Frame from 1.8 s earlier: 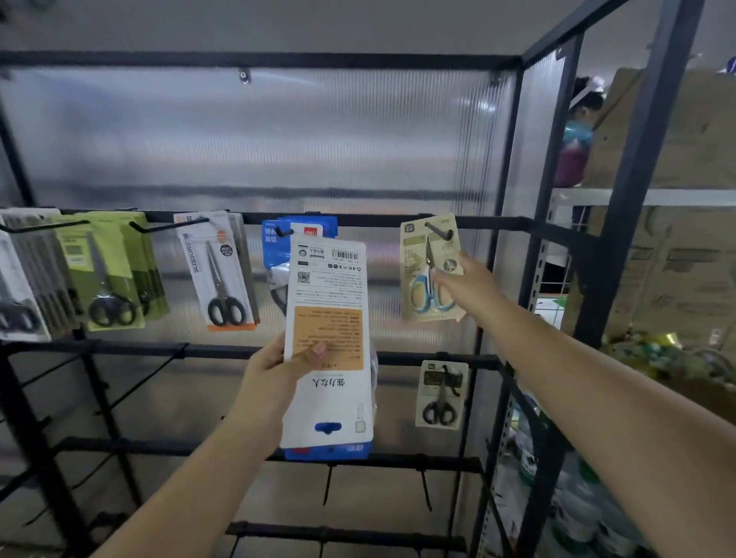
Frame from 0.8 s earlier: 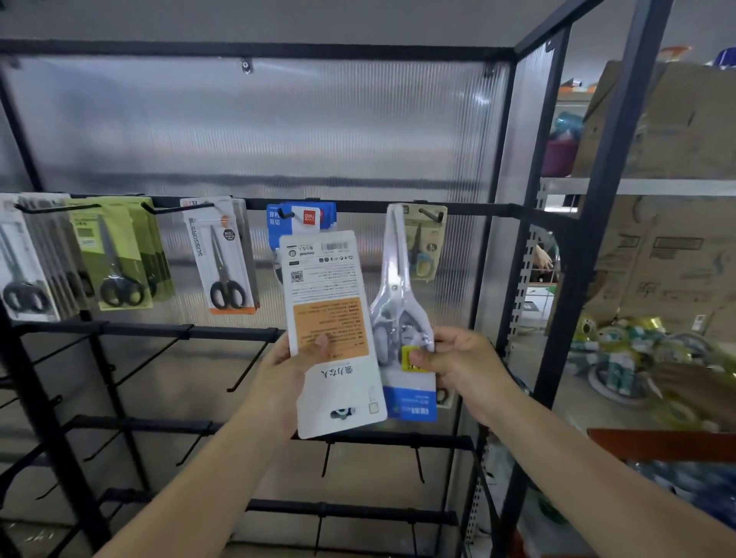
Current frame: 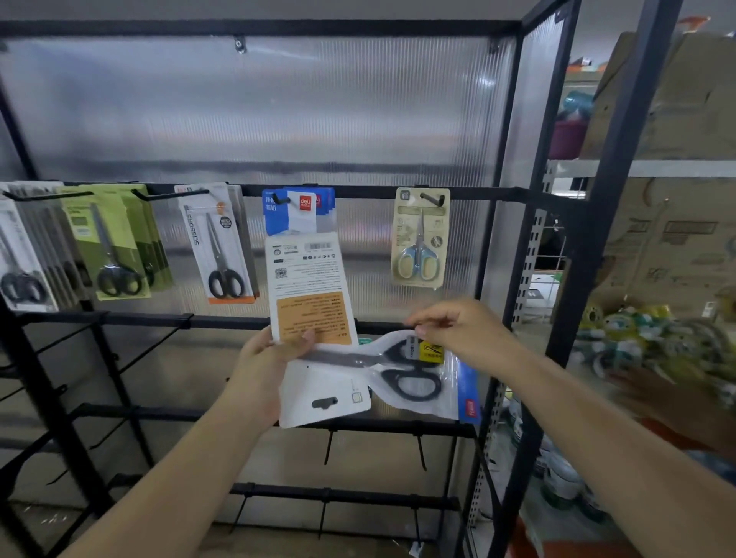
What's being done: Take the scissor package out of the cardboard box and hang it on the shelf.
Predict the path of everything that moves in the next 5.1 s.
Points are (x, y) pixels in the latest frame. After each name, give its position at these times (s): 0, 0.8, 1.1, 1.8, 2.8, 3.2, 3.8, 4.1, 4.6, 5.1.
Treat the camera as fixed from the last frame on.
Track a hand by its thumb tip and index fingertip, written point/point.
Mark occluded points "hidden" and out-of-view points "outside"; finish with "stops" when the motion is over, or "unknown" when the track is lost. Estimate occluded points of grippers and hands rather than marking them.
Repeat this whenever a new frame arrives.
blue-topped pouch of black scissors: (397, 370) (317, 319) (298, 291) (296, 270) (295, 260) stops
white scissors pack with orange back label: (316, 328) (232, 358) (189, 366) (159, 347) (134, 358) (162, 379) outside outside outside outside
left hand: (319, 340)/(317, 322) (240, 356)/(235, 346) (188, 352)/(194, 349) (161, 346)/(159, 336) (149, 394)/(154, 387) (124, 429)/(108, 410) outside outside outside (26, 401)/(50, 377)
right hand: (412, 331)/(395, 314) (346, 312)/(346, 297) (319, 248)/(348, 196) (308, 224)/(314, 183) (237, 324)/(192, 372) (193, 342)/(203, 305) outside outside outside (61, 381)/(63, 357)

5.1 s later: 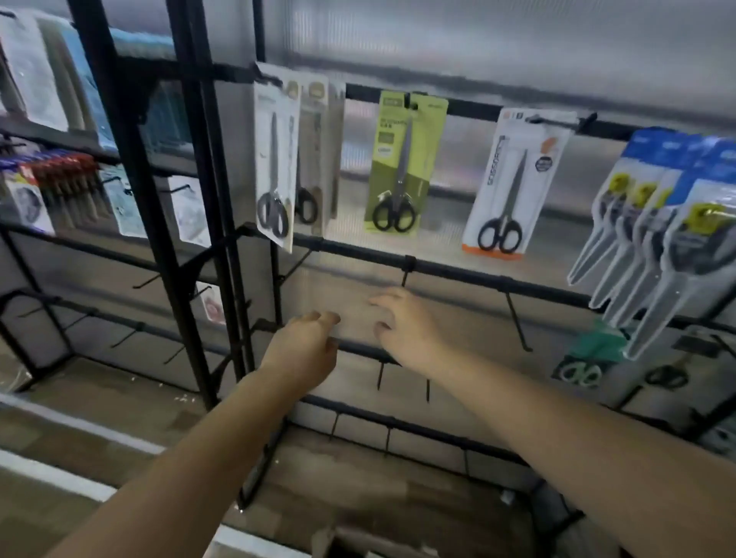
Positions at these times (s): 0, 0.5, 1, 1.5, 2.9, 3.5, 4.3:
white pack of black scissors: hidden outside outside outside (529, 541) (735, 458) outside
green scissors pack: hidden hidden outside outside outside (621, 512) (556, 351)
white and orange scissors pack: hidden hidden outside outside outside (373, 512) (706, 468)
left hand: (332, 334)/(336, 309) (390, 534)/(386, 506) outside outside outside/(367, 547) (278, 487)/(289, 478) (571, 534)/(616, 445)
right hand: (377, 322)/(363, 293) (491, 544)/(475, 510) outside outside (531, 547)/(534, 523) outside (719, 373)/outside

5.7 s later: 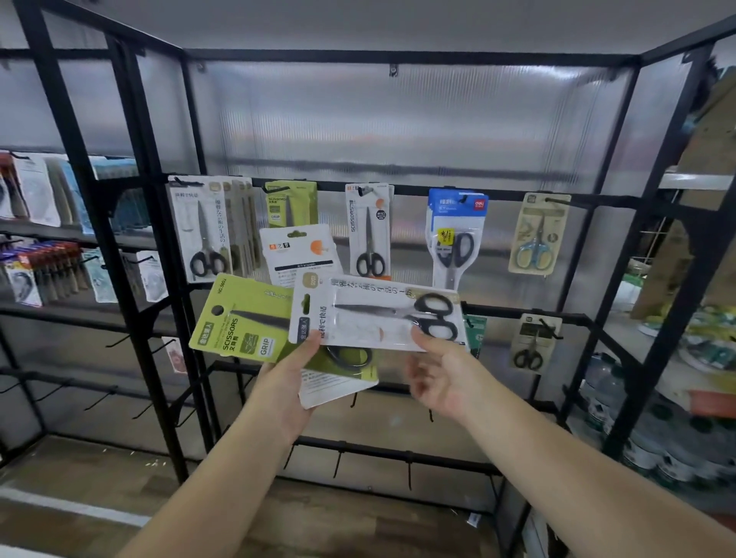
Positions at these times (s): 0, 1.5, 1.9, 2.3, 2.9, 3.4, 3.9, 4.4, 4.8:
white pack of black scissors: (377, 313) (231, 246) (220, 232) (216, 236) (208, 230) stops
green scissors pack: (282, 331) (132, 311) (128, 310) (139, 306) (154, 318) (268, 305) (297, 246) (286, 226) (286, 226)
white and orange scissors pack: (311, 301) (84, 234) (85, 234) (95, 233) (109, 245) (187, 281) (189, 274) (169, 265) (211, 281)
left hand: (326, 335)/(320, 324) (108, 311)/(104, 295) (98, 306)/(98, 290) (111, 301)/(109, 284) (124, 313)/(122, 298) (188, 308)/(190, 294) (189, 302)/(191, 284) (166, 296)/(174, 278) (208, 319)/(208, 292)
right hand: (400, 333)/(402, 342) (212, 262)/(222, 206) (187, 244)/(209, 196) (175, 245)/(205, 198) (183, 276)/(203, 252) (247, 326)/(250, 315) (263, 253)/(286, 227) (236, 255)/(253, 251) (207, 283)/(218, 278)

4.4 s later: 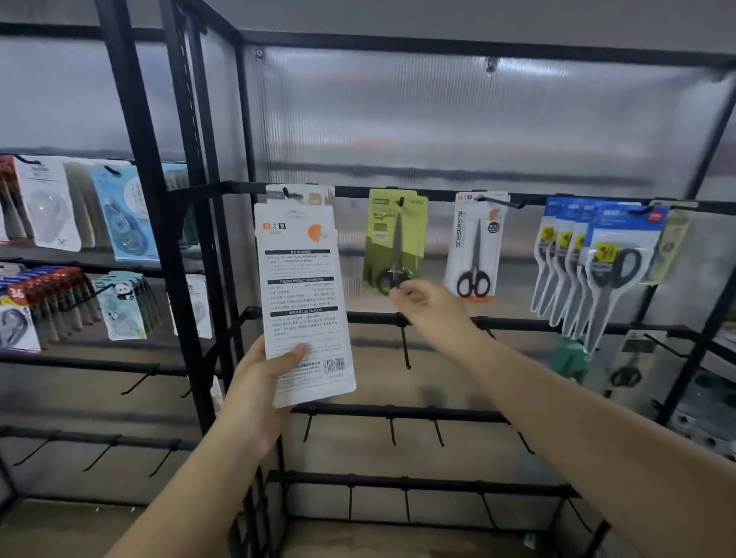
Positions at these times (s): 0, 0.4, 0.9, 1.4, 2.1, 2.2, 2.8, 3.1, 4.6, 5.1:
white and orange scissors pack: (304, 305) (365, 323) (461, 335) (670, 343) (666, 314) (677, 290) (604, 276) (567, 255) hidden hidden
left hand: (309, 349)/(307, 322) (364, 376)/(364, 339) (442, 402)/(448, 350) (579, 412)/(593, 372) (482, 441)/(490, 393) (463, 437)/(465, 391) (459, 370)/(460, 327) (479, 296)/(476, 258) outside outside
right hand: (389, 287)/(393, 279) (368, 329)/(363, 318) (471, 349)/(456, 318) (630, 368)/(645, 297) (584, 328)/(585, 270) (580, 304)/(578, 247) (553, 269)/(545, 225) (511, 245)/(506, 241) outside outside

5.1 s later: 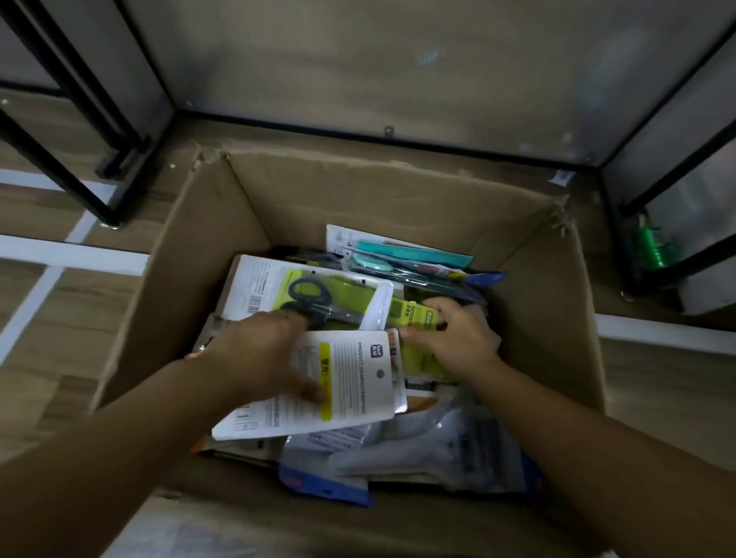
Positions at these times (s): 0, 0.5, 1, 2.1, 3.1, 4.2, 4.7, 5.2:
green scissors pack: (419, 334) (435, 354) hidden hidden hidden hidden hidden hidden
left hand: (334, 392)/(314, 337) (313, 396)/(311, 343) unknown
right hand: (401, 327)/(413, 310) (444, 357)/(454, 337) unknown

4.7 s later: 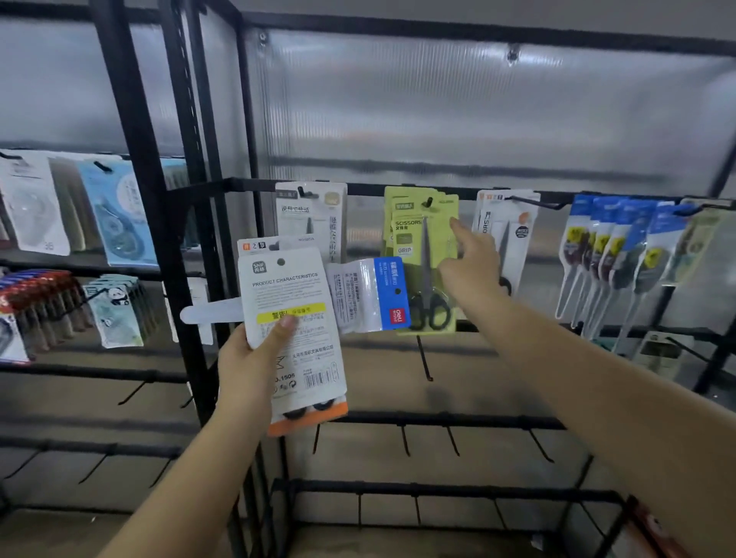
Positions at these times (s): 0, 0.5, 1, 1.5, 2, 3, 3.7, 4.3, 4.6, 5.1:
blue-topped pouch of red scissors: (339, 299) (386, 312) (486, 351) (671, 292) (684, 281) (647, 284) (670, 271) stops
small scissors pack with yellow-striped back: (292, 328) (327, 345) (432, 352) (537, 351) (586, 357) (621, 329) (663, 326) (675, 302) (648, 327) (613, 388)
white and orange scissors pack: (296, 351) (336, 371) (441, 380) (550, 381) (593, 387) (627, 358) (632, 350) (649, 325) (635, 351) (544, 408)
left hand: (293, 314)/(291, 311) (325, 333)/(339, 330) (430, 340)/(446, 346) (538, 335)/(542, 346) (591, 340)/(577, 344) (623, 308)/(613, 309) (624, 305)/(623, 314) (645, 317)/(650, 291) (635, 341)/(628, 317) (533, 406)/(531, 389)
right hand: (446, 267)/(451, 212) (429, 276)/(414, 259) (540, 342)/(529, 342) (734, 291)/(681, 277) (734, 246)/outside (699, 244)/(683, 207) (675, 325)/(666, 315) (681, 312)/(647, 283) (648, 354)/(654, 272) (608, 416)/(619, 352)

